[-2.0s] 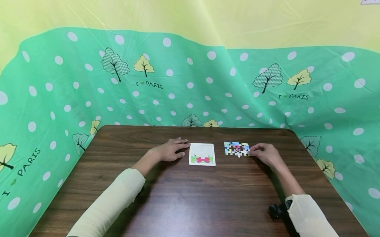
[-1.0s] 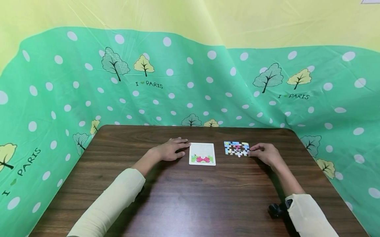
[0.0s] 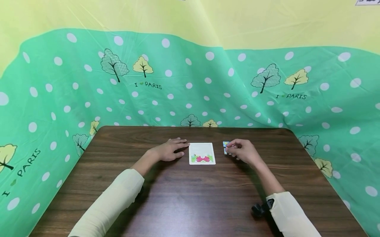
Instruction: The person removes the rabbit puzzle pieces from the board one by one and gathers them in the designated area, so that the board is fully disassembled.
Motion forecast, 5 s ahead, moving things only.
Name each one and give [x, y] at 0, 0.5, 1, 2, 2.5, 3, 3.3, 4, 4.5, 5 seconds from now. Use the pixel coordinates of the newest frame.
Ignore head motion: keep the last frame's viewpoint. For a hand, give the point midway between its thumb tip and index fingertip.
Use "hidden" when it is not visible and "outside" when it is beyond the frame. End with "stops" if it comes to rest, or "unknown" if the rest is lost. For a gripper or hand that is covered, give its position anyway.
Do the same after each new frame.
green and pink corner puzzle piece: [195, 159] [195, 159] [195, 159] [195, 159] [195, 159] [194, 158] [195, 158] [197, 156] [201, 156] [207, 156]
right hand: [232, 150] [219, 154] [211, 155] [204, 161] [204, 160] [205, 160] [204, 160] [206, 155] [209, 155] [216, 155]

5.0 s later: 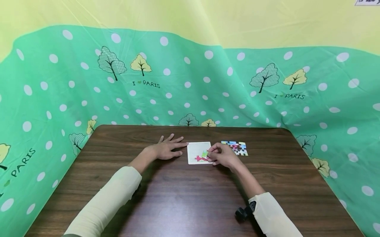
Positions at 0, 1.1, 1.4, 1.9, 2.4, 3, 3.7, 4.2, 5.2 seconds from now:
green and pink corner puzzle piece: [205, 155] [226, 158] [227, 160] [227, 160] [227, 160] hidden hidden hidden hidden
right hand: [214, 154] [237, 157] [237, 159] [236, 159] [235, 159] [221, 157] [212, 159] stops

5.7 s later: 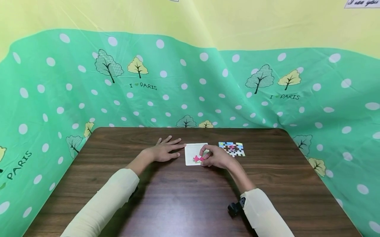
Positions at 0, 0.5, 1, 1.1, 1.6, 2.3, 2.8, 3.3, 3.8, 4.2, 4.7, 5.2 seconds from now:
pink edge puzzle piece: [198, 159] [198, 159] [197, 159] [197, 159] [199, 157] [213, 156] [222, 157] [230, 159] [233, 160] [233, 161] [232, 161] [236, 161]
right hand: [207, 161] [207, 162] [207, 161] [208, 160] [209, 157] [223, 157] [231, 156] [239, 158] [244, 159] stops

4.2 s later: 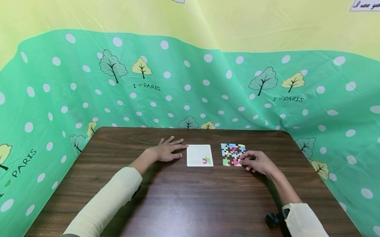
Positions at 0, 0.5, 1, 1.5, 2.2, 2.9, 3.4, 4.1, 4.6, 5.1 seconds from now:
right hand: [247, 162] [246, 161] [246, 159] [231, 159] [214, 161] stops

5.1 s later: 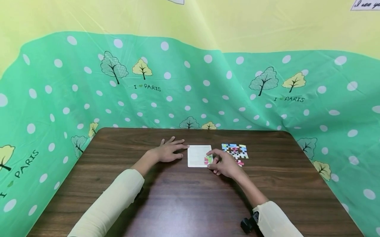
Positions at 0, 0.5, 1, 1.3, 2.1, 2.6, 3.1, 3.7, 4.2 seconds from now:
pink and green corner puzzle piece: [208, 160] [207, 162] [214, 159] [226, 157] [248, 163] stops
right hand: [214, 162] [213, 161] [222, 157] [234, 154] [256, 159] stops

